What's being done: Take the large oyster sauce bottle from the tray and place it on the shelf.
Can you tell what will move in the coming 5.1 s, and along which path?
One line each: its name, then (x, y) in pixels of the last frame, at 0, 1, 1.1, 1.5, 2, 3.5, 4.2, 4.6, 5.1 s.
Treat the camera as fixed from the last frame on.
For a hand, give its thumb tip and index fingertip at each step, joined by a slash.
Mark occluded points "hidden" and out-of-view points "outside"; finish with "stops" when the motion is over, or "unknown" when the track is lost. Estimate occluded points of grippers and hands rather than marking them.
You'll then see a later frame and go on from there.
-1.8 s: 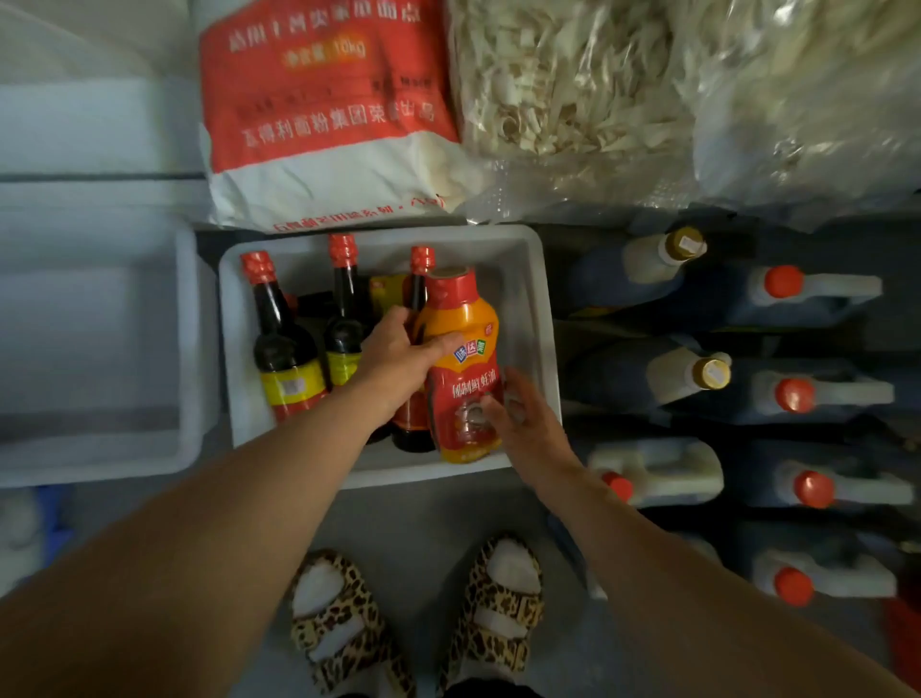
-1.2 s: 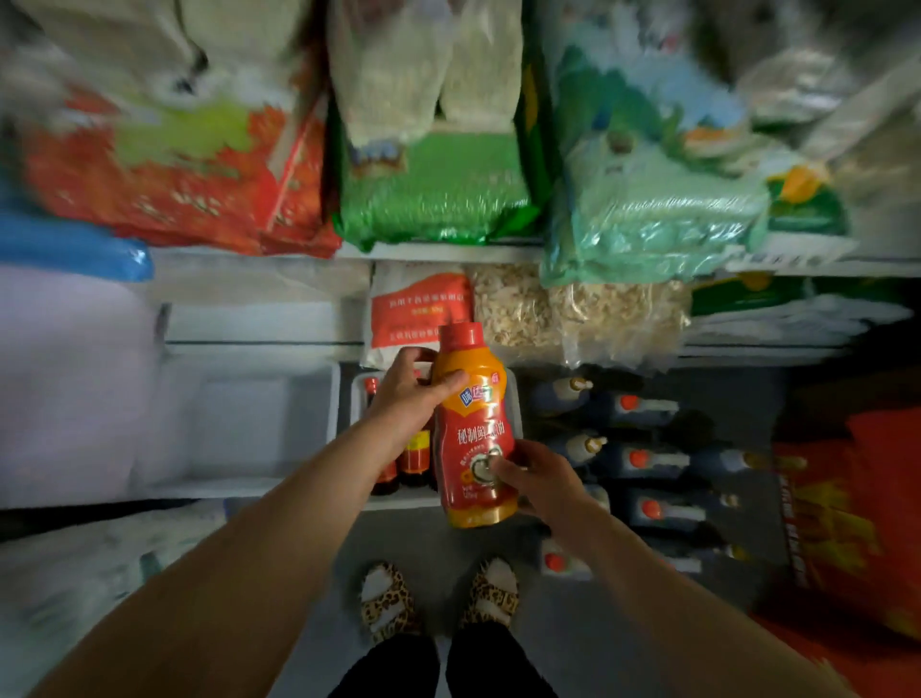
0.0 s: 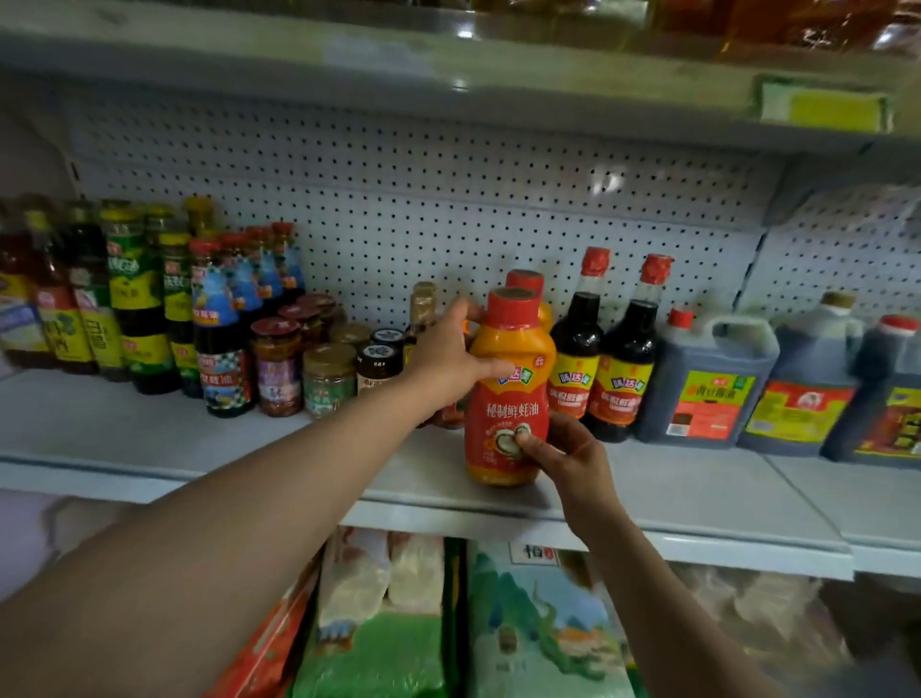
orange oyster sauce bottle: (508, 391) (516, 377) (515, 377) (516, 377) (515, 378) (519, 374) (513, 364) (512, 361) (513, 354)
orange oyster sauce bottle: (535, 317) (535, 317) (510, 289) (505, 295) (498, 303) (519, 283) (517, 278) stops
left hand: (516, 367)/(489, 319) (531, 254)/(520, 272) (542, 261)/(530, 277) (541, 278)/(537, 277) (533, 279)/(533, 273) (524, 362)/(527, 286) (516, 349)/(519, 276) (517, 346)/(518, 274) (515, 341)/(516, 272)
right hand: (520, 435)/(528, 416) (523, 415)/(533, 396) (523, 415)/(534, 396) (522, 414)/(532, 396) (522, 416)/(533, 397) (517, 419)/(533, 397) (510, 409)/(536, 398) (511, 405)/(538, 415) (509, 393)/(527, 424)

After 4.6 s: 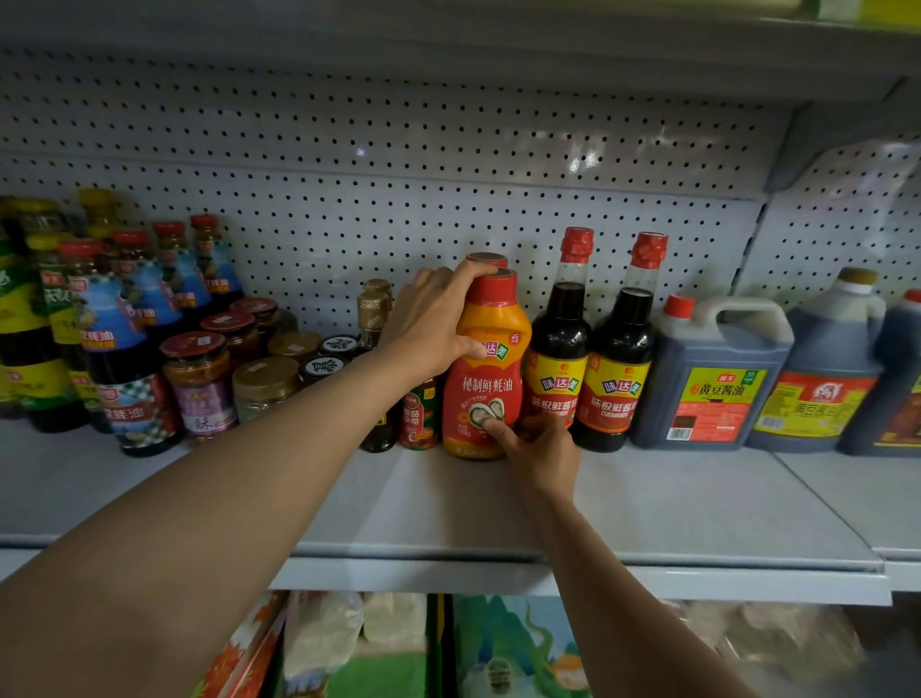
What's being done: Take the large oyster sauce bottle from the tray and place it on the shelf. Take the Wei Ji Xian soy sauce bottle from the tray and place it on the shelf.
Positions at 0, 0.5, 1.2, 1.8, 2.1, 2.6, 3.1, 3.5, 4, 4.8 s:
left hand: (490, 352)/(486, 265) (488, 344)/(484, 261) (483, 357)/(476, 247) (325, 599)/(321, 528) outside outside outside outside outside outside
right hand: (487, 419)/(520, 427) (484, 406)/(508, 439) (486, 414)/(510, 432) (409, 594)/(456, 525) outside outside outside outside outside outside

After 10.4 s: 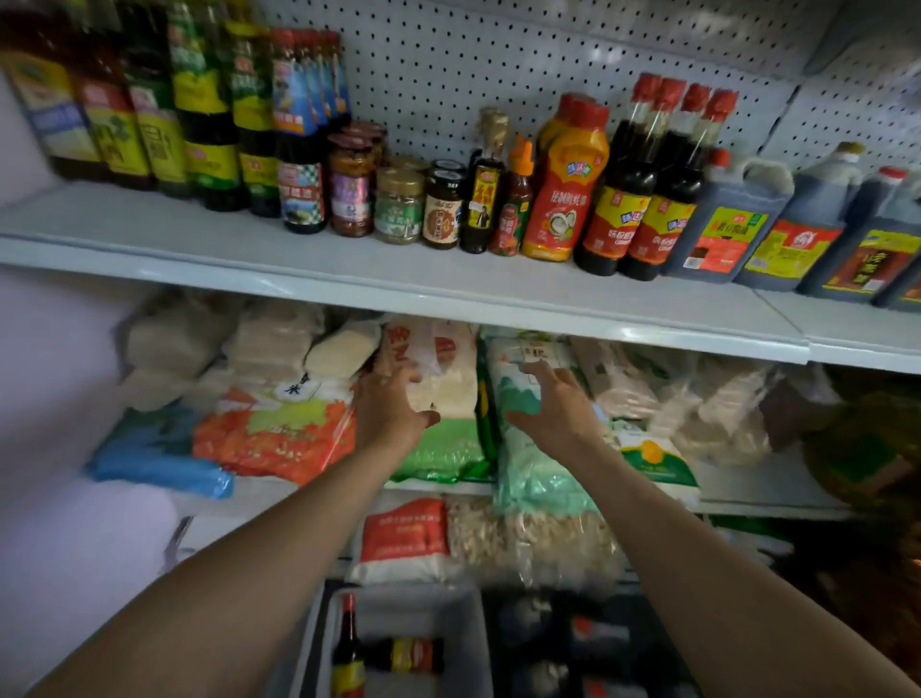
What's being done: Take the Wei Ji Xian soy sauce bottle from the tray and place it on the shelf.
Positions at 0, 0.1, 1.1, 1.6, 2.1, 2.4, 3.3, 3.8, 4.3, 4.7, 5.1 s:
red-capped soy sauce bottle: (347, 662) (347, 662) (347, 662) (350, 653) (355, 656) (355, 657) (394, 636) (495, 439) (618, 292) (645, 187) (624, 205)
red-capped soy sauce bottle: (397, 655) (397, 655) (397, 655) (394, 650) (392, 676) (391, 670) (468, 648) (603, 472) (783, 308) (751, 223) (723, 218)
left hand: (442, 419)/(420, 381) (423, 443)/(404, 409) (371, 665)/(346, 659) (367, 674)/(343, 671) (375, 682)/(344, 665) (375, 683)/(344, 670) (422, 671)/(401, 647) (526, 493)/(497, 461) (662, 342)/(634, 322) (684, 236)/(631, 210) (660, 248)/(595, 221)
right hand: (506, 415)/(523, 368) (491, 444)/(506, 395) (415, 640)/(423, 630) (404, 656)/(411, 638) outside/(410, 678) (395, 697)/(407, 688) (470, 666)/(483, 696) (618, 521)/(578, 519) (781, 360)/(717, 357) (709, 277)/(707, 262) (692, 273)/(693, 253)

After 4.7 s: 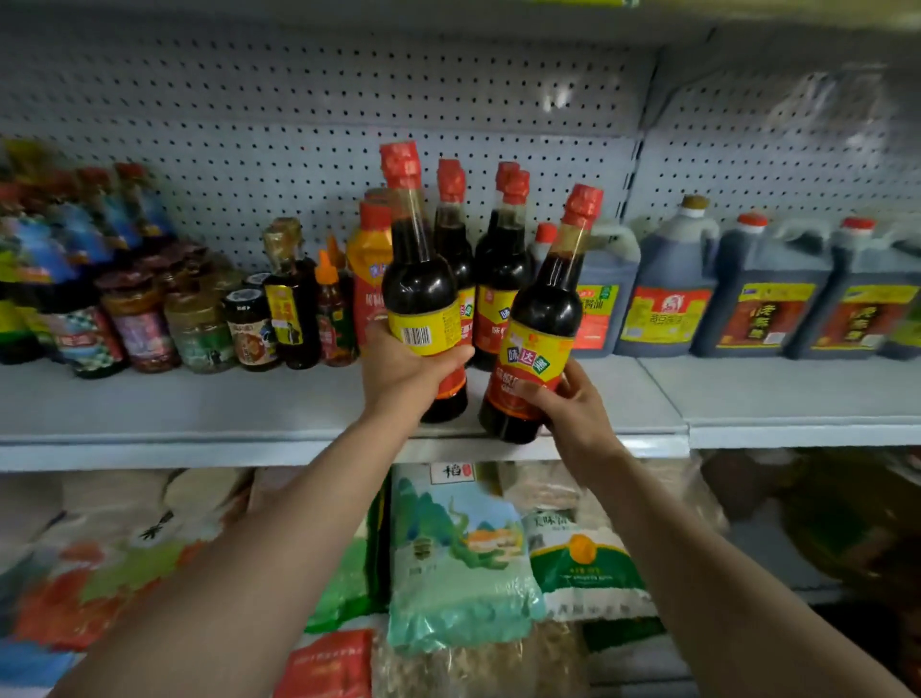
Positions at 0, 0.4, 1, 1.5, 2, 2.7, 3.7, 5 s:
red-capped soy sauce bottle: (453, 262) (453, 262) (453, 262) (453, 262) (453, 262) (453, 262) (432, 254) (432, 245)
red-capped soy sauce bottle: (501, 273) (501, 273) (501, 273) (501, 273) (501, 273) (501, 273) (488, 258) (485, 245)
red-capped soy sauce bottle: (423, 295) (432, 307) (437, 305) (443, 304) (444, 303) (447, 302) (445, 289) (448, 277)
red-capped soy sauce bottle: (541, 324) (527, 316) (527, 312) (526, 310) (516, 310) (512, 305) (505, 292) (502, 276)
red-capped soy sauce bottle: hidden (443, 175) hidden hidden hidden hidden (443, 168) (430, 223)
left hand: (472, 346)/(411, 323) (474, 352)/(401, 329) (475, 371)/(410, 332) (463, 386)/(421, 346) (468, 380)/(417, 348) (465, 377)/(422, 351) (456, 361)/(429, 339) (461, 344)/(422, 341)
right hand: (513, 389)/(527, 362) (508, 379)/(521, 348) (524, 377)/(526, 354) (521, 376)/(524, 355) (514, 372)/(520, 355) (504, 374)/(519, 352) (500, 360)/(517, 341) (493, 341)/(516, 340)

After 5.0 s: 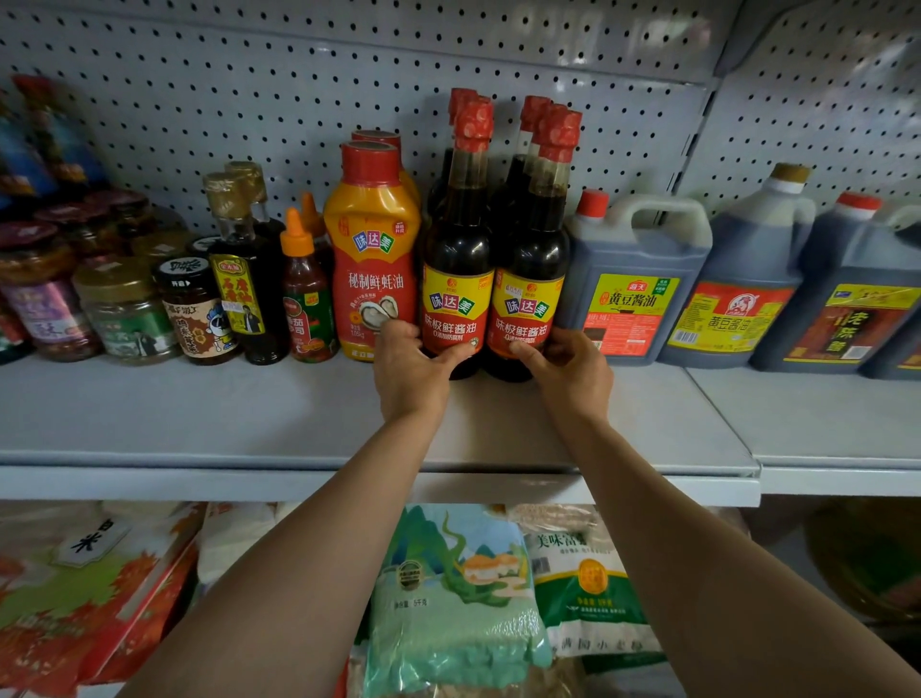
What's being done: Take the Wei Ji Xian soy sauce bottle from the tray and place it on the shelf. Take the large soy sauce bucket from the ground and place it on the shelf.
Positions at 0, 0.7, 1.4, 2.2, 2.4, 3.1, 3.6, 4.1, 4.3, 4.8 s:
left hand: (472, 342)/(422, 335) (468, 333)/(422, 340) (451, 381)/(413, 372) outside outside outside outside outside outside outside
right hand: (513, 340)/(541, 339) (513, 335)/(545, 340) (534, 411)/(578, 394) outside outside outside outside outside outside outside

